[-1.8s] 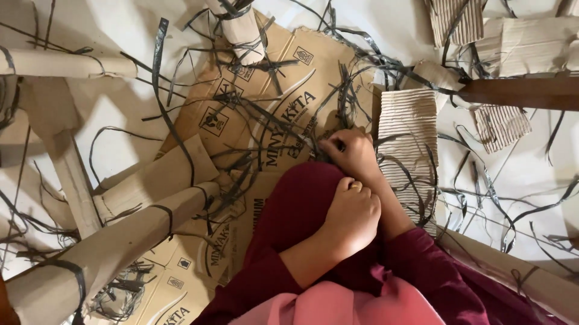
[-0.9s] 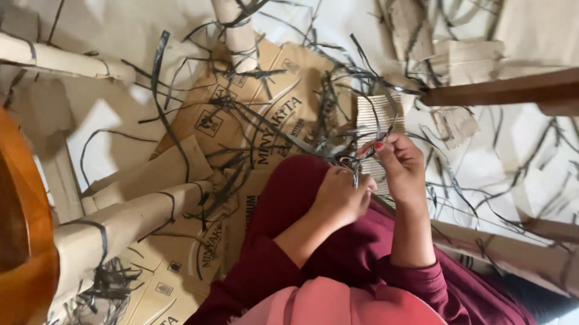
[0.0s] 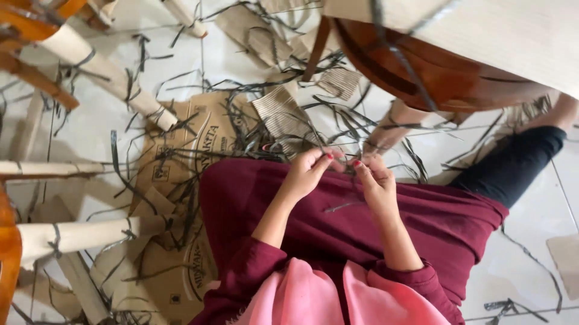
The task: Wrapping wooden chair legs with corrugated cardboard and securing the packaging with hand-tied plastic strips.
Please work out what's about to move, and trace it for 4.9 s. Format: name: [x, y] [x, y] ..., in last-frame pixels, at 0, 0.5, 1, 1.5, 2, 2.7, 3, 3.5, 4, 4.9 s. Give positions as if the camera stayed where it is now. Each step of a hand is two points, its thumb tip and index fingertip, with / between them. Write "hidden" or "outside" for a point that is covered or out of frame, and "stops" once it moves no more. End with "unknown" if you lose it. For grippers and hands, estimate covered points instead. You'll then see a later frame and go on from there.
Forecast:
black plastic strip: [348, 176] [359, 198] [355, 214] [350, 206] [353, 203] [353, 202] [351, 205] [354, 199] [354, 201] [352, 206]
corrugated cardboard piece: [283, 117] [283, 117] [298, 136] [295, 127] stops
left hand: [333, 157]/[341, 154] [349, 161]/[343, 134] [344, 191]/[332, 184] [351, 162]/[357, 136] [344, 167]/[347, 166] [363, 178]/[361, 178] [365, 178]/[371, 175] [360, 175]/[360, 169] [359, 168]/[355, 155] [356, 180]/[358, 181]
right hand: [357, 163]/[351, 164] [443, 184]/[440, 182] [442, 150]/[433, 152] [396, 153]/[395, 159] [381, 165]/[377, 169] [375, 186]/[371, 185] [369, 188]/[364, 187] [370, 176]/[373, 172] [368, 173]/[359, 173] [362, 180]/[362, 178]

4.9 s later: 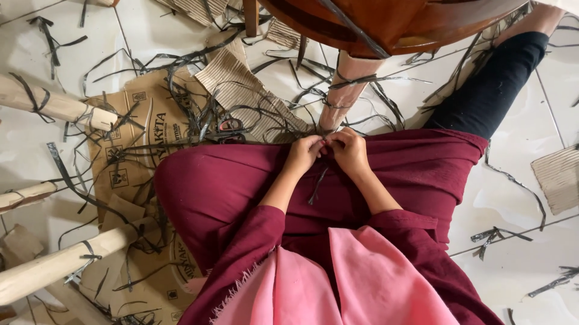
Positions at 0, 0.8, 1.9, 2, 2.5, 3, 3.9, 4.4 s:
left hand: [324, 143]/[326, 143] [321, 137]/[327, 136] [318, 129]/[325, 138] [317, 131]/[326, 140] [331, 136]/[332, 134] [323, 134]/[327, 131] [325, 128]/[325, 128] [325, 137]/[319, 124]

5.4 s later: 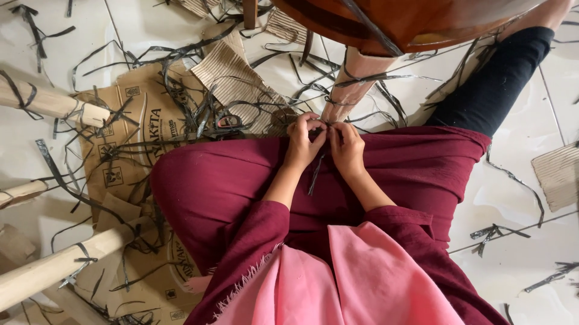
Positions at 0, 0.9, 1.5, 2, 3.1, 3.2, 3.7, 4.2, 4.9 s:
left hand: [326, 133]/[318, 117] [324, 130]/[317, 124] [326, 132]/[310, 120] [322, 134]/[305, 125] [330, 131]/[328, 128] [327, 130]/[326, 127] [331, 132]/[330, 131] [326, 133]/[330, 128] [325, 126]/[322, 125]

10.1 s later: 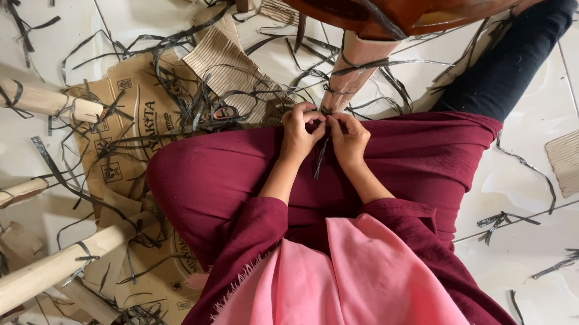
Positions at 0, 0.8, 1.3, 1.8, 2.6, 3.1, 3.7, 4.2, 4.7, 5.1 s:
black plastic strip: [324, 144] [324, 145] [324, 143] [322, 133] [305, 135] [306, 157] [281, 111] [271, 137] [509, 123] [521, 121]
corrugated cardboard piece: [233, 76] [233, 76] [233, 76] [233, 76] [233, 76] [240, 82] [241, 104] [258, 92] [394, 90] [476, 103]
left hand: [323, 123]/[315, 107] [322, 123]/[306, 104] [320, 121]/[305, 110] [308, 120]/[301, 113] [285, 118]/[294, 117] [313, 160]/[308, 156] [279, 113]/[278, 118] [279, 116]/[277, 116] [319, 156]/[326, 154] [360, 105]/[337, 56]
right hand: [329, 118]/[331, 118] [330, 121]/[326, 119] [327, 125]/[326, 123] [342, 143]/[341, 125] [323, 147]/[319, 150] [303, 114]/[309, 100] [293, 128]/[291, 120] [311, 131]/[321, 117] [457, 117]/[484, 101] [500, 115]/[525, 110]

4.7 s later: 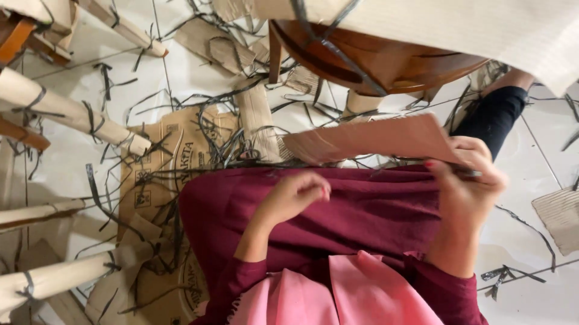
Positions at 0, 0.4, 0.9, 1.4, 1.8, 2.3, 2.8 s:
black plastic strip: [466, 172] [476, 171] [422, 144] [407, 124] hidden hidden hidden
corrugated cardboard piece: [371, 141] [423, 152] [382, 134] [371, 121] [367, 129] [344, 132] [284, 129]
left hand: [322, 194]/[328, 192] [356, 156]/[337, 121] [366, 153]/[344, 121] [364, 144]/[345, 110] [370, 148]/[351, 121] [344, 136]/[340, 123] [292, 136]/[291, 127]
right hand: [429, 167]/[444, 155] [461, 167]/[476, 162] [405, 143]/[421, 134] [364, 127]/[401, 115] [338, 127]/[373, 113] [321, 132]/[357, 132] [276, 134]/[308, 106]

